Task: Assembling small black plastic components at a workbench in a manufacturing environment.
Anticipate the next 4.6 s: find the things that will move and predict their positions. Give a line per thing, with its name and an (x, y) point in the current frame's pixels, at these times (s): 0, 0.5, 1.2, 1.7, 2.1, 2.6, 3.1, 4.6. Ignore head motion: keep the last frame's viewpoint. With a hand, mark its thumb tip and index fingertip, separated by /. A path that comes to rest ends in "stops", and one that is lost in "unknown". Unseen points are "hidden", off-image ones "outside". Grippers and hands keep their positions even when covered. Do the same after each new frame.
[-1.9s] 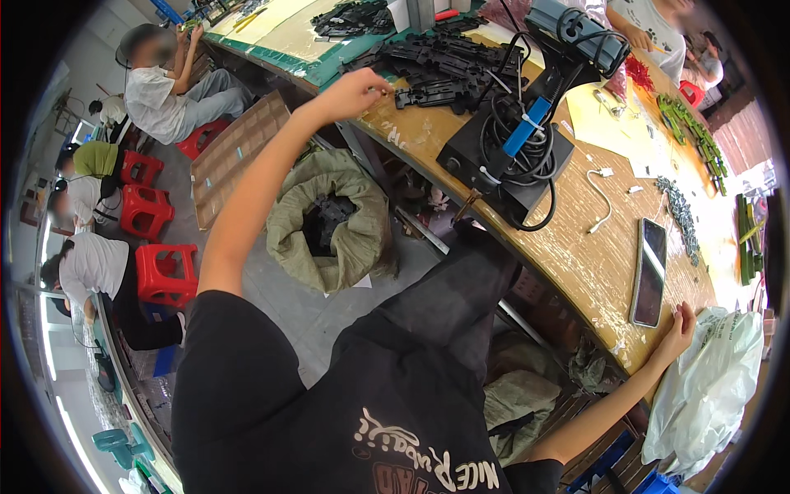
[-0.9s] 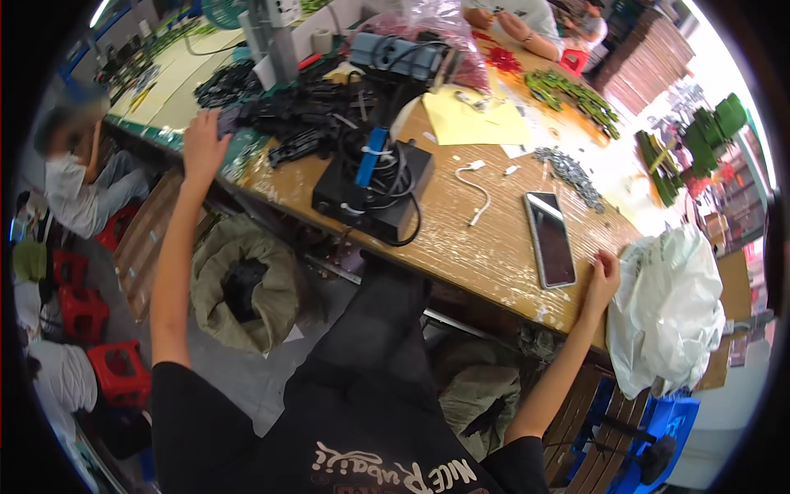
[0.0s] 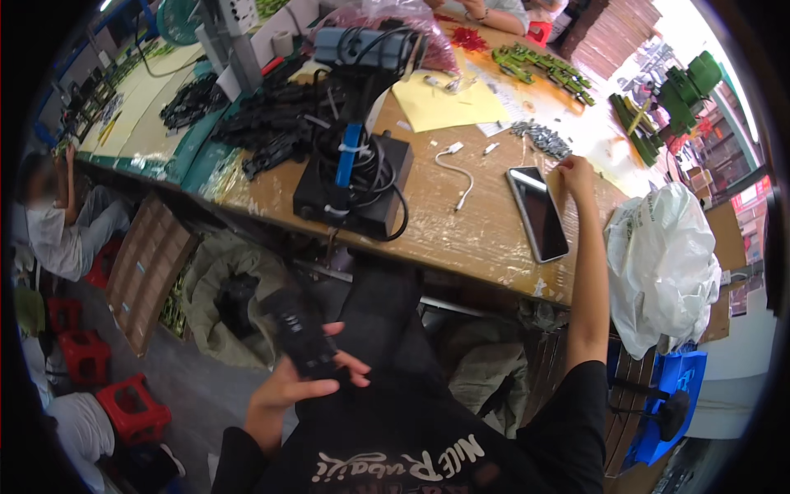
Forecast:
black plastic toy car chassis: (300, 333) (397, 337) (412, 352) (402, 318) (414, 323) (431, 337) (433, 359) hidden
small silver metal pin: hidden hidden hidden (474, 320) (439, 336) (467, 334) (457, 339) (456, 341)
left hand: (332, 386)/(333, 317) (418, 375)/(425, 345) (421, 383)/(422, 357) (437, 339)/(435, 330) (436, 344)/(436, 337) (436, 352)/(431, 342) (434, 373)/(431, 356) unknown
right hand: (562, 165)/(564, 163) (566, 166)/(568, 157) (571, 171)/(568, 160) (476, 325)/(480, 306) (446, 349)/(448, 336) (468, 342)/(472, 330) (461, 345)/(466, 334) (456, 339)/(464, 334)

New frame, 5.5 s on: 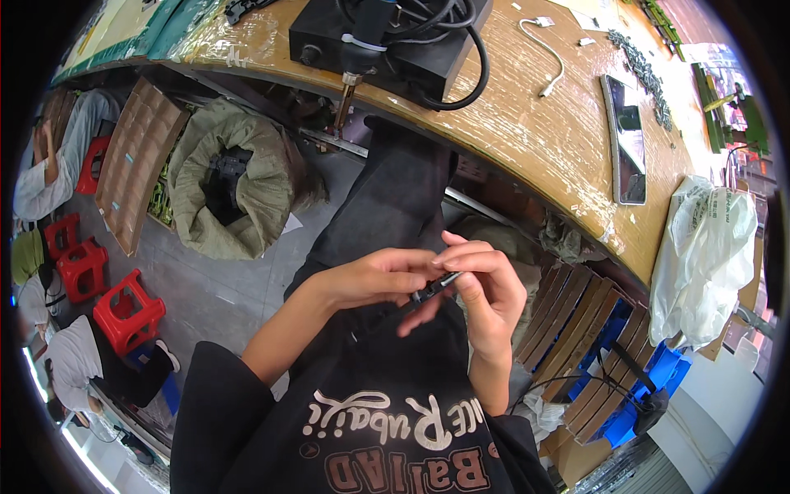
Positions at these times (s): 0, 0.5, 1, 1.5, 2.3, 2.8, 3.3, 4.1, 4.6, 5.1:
black plastic toy car chassis: (405, 306) (360, 240) (354, 218) (351, 219) (350, 213) (351, 210) (347, 209) (352, 214) (348, 216) (364, 239)
small silver metal pin: (452, 278) (369, 173) (359, 143) (355, 144) (353, 141) (354, 134) (351, 133) (354, 139) (348, 139) (366, 165)
left hand: (421, 278)/(448, 279) (373, 219)/(375, 200) (357, 186)/(352, 167) (355, 186)/(349, 168) (355, 182)/(348, 166) (356, 178)/(348, 160) (353, 177)/(347, 157) (356, 182)/(349, 165) (353, 180)/(346, 165) (370, 208)/(373, 184)
right hand: (462, 276)/(455, 266) (409, 238)/(411, 204) (382, 264)/(382, 220) (376, 287)/(382, 221) (375, 272)/(378, 214) (375, 271)/(381, 211) (370, 273)/(378, 209) (375, 273)/(380, 215) (372, 273)/(377, 214) (389, 288)/(389, 239)

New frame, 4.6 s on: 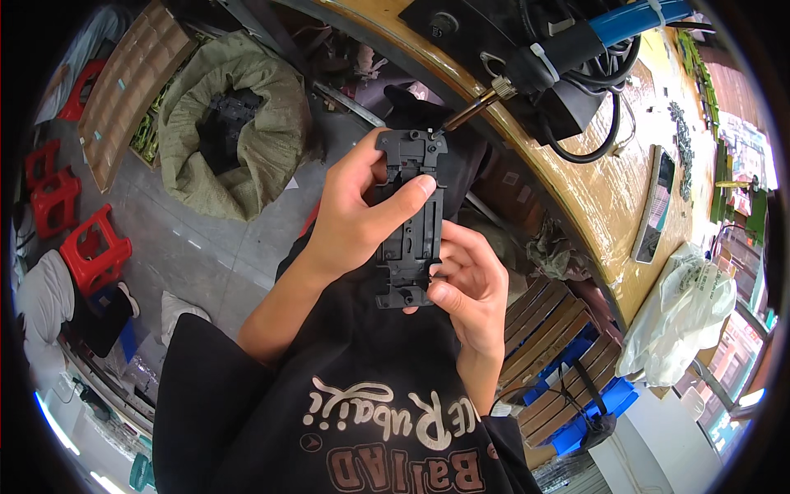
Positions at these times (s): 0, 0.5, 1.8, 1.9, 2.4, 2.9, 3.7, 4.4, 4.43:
black plastic toy car chassis: (409, 220) (414, 245) hidden hidden hidden hidden hidden hidden hidden
black plastic toy car chassis: hidden hidden hidden hidden hidden hidden outside (410, 253) (415, 262)
small silver metal pin: (430, 132) (437, 165) hidden hidden hidden hidden hidden hidden hidden
green woven sack: hidden (514, 291) (467, 289) (473, 292) (488, 301) stops
left hand: (428, 183)/(420, 161) (434, 217)/(438, 188) (438, 236)/(441, 232) (435, 236)/(438, 232) (206, 18)/(199, 9) outside outside (407, 251)/(390, 163) (426, 261)/(413, 178)
right hand: (424, 289)/(435, 222) (429, 301)/(434, 246) (448, 306)/(449, 300) (460, 304)/(464, 299) (649, 269)/(658, 264) (677, 180)/(675, 178) (665, 187)/(666, 185) (673, 208)/(673, 204) (675, 211)/(675, 207)

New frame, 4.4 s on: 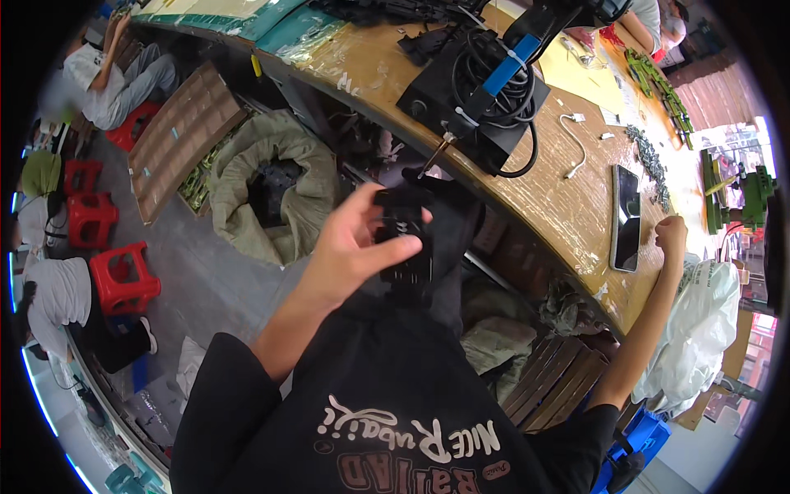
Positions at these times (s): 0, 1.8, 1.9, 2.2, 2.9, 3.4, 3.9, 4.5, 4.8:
black plastic toy car chassis: (405, 247) (480, 315) (480, 314) (434, 320) (405, 251) (412, 241) (409, 235) (407, 227) (406, 238)
small silver metal pin: hidden (496, 312) (495, 309) (484, 316) (411, 191) (423, 180) (421, 178) (416, 166) (411, 178)
left hand: (411, 242)/(402, 196) (468, 329)/(488, 304) (467, 330)/(487, 305) (467, 319)/(475, 306) (415, 227)/(417, 218) (424, 218)/(429, 204) (419, 212)/(423, 198) (415, 202)/(419, 188) (416, 212)/(415, 208)
right hand: (660, 225)/(660, 222) (494, 318)/(508, 311) (493, 317)/(507, 308) (481, 322)/(489, 309) (435, 289)/(435, 263) (429, 293)/(436, 260) (426, 282)/(431, 254) stops

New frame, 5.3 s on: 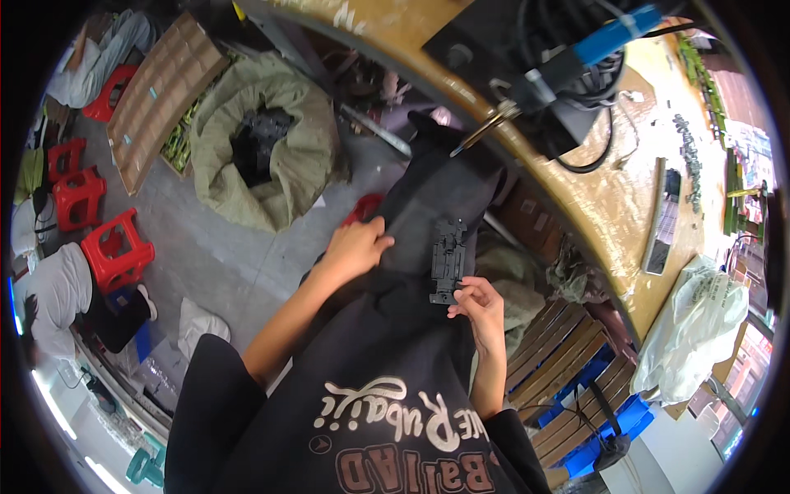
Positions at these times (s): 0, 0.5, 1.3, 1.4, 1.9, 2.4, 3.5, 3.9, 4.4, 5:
black plastic toy car chassis: (447, 261) (450, 242) (422, 231) (421, 227) (424, 215) (427, 214) (487, 253) (527, 292) hidden hidden
small silver metal pin: (455, 168) (469, 187) (437, 171) (440, 163) hidden hidden hidden hidden hidden hidden
green woven sack: (512, 290) (512, 290) (512, 290) (512, 290) (512, 290) (512, 290) (512, 290) (512, 290) (512, 290) (542, 333)
left hand: (391, 241)/(379, 235) (436, 221)/(444, 212) (423, 220)/(413, 216) (423, 214)/(410, 212) (428, 199)/(410, 201) (431, 195)/(410, 200) (466, 303)/(505, 294) (469, 279)/(500, 280) (400, 237)/(396, 209) (395, 234)/(391, 206)
right hand: (459, 294)/(461, 283) (462, 284)/(465, 266) (438, 275)/(441, 260) (439, 274)/(440, 258) (444, 267)/(445, 248) (448, 269)/(452, 248) (496, 287)/(497, 275) (521, 309)/(525, 306) (502, 358)/(504, 360) (471, 336)/(476, 335)

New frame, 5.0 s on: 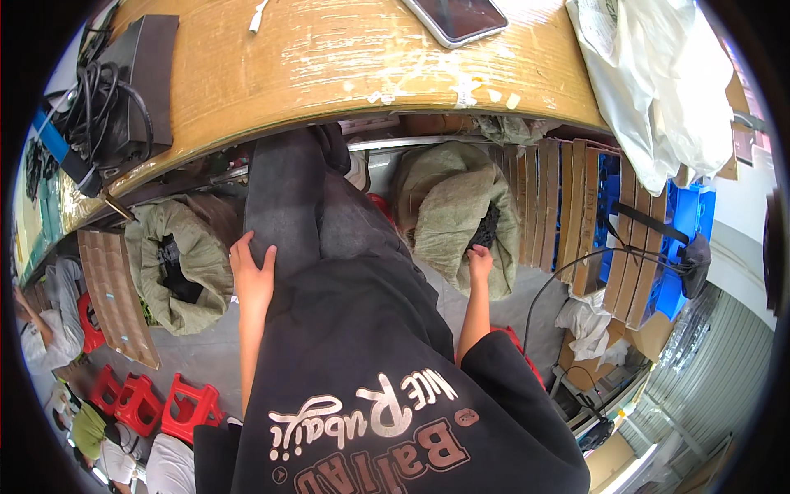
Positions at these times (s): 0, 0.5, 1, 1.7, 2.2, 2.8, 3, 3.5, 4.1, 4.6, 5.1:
green woven sack: (457, 220) (487, 240) (495, 237) (460, 213) (502, 215) (502, 209) (497, 205) (465, 209) (439, 223) stops
left hand: (271, 251)/(253, 235) (461, 256)/(445, 238) (463, 231)/(417, 213) (428, 238)/(404, 218) (453, 223)/(452, 228) (459, 226)/(457, 228) (457, 229)/(454, 229) (434, 238)/(425, 219) (179, 292)/(183, 266) (75, 127)/(67, 114) unknown
right hand: (469, 251)/(474, 246) (506, 247)/(531, 245) (528, 231)/(529, 238) (465, 229)/(470, 234) (565, 221)/(563, 225) (575, 203)/(573, 207) (577, 205)/(576, 209) (539, 180)/(540, 156) outside outside outside

